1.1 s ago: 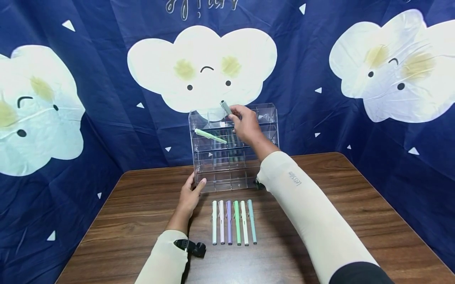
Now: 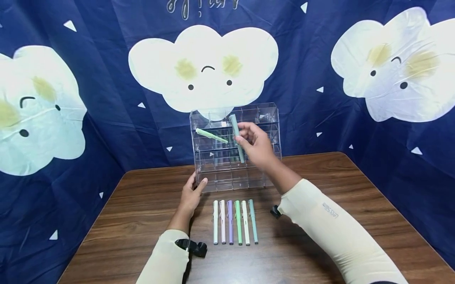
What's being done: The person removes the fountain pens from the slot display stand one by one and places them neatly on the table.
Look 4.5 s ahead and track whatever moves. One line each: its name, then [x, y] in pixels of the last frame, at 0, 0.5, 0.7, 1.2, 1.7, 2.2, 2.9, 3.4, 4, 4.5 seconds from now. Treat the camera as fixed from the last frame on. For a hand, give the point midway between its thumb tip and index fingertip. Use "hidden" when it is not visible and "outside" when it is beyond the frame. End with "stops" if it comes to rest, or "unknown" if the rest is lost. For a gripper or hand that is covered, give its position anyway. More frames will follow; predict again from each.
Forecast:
teal blue fountain pen: [237, 139] [243, 164] [245, 174] [256, 196] [259, 209] [260, 214] [261, 218] stops
right hand: [230, 131] [236, 155] [238, 161] [246, 182] [250, 196] [250, 201] [251, 206] stops

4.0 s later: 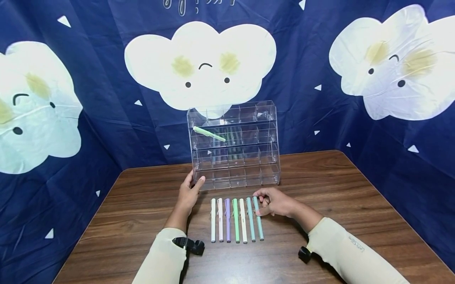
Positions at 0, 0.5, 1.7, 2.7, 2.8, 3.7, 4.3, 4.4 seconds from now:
right hand: [248, 206] [250, 203] [240, 177] [210, 132] [208, 131] [202, 134] stops

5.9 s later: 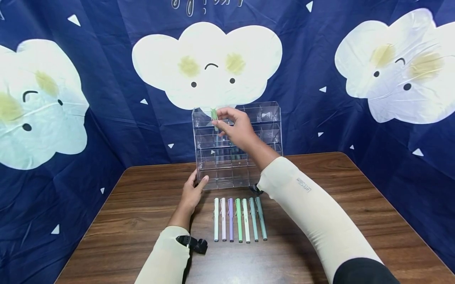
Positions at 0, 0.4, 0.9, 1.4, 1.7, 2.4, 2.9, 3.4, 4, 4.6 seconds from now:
light green fountain pen: [215, 121] [227, 134] [244, 155] [257, 170] [264, 178] [270, 201] [271, 210] [271, 214] [270, 216] [270, 217]
right hand: [207, 119] [219, 135] [237, 152] [249, 156] [254, 166] [259, 189] [259, 199] [258, 202] stops

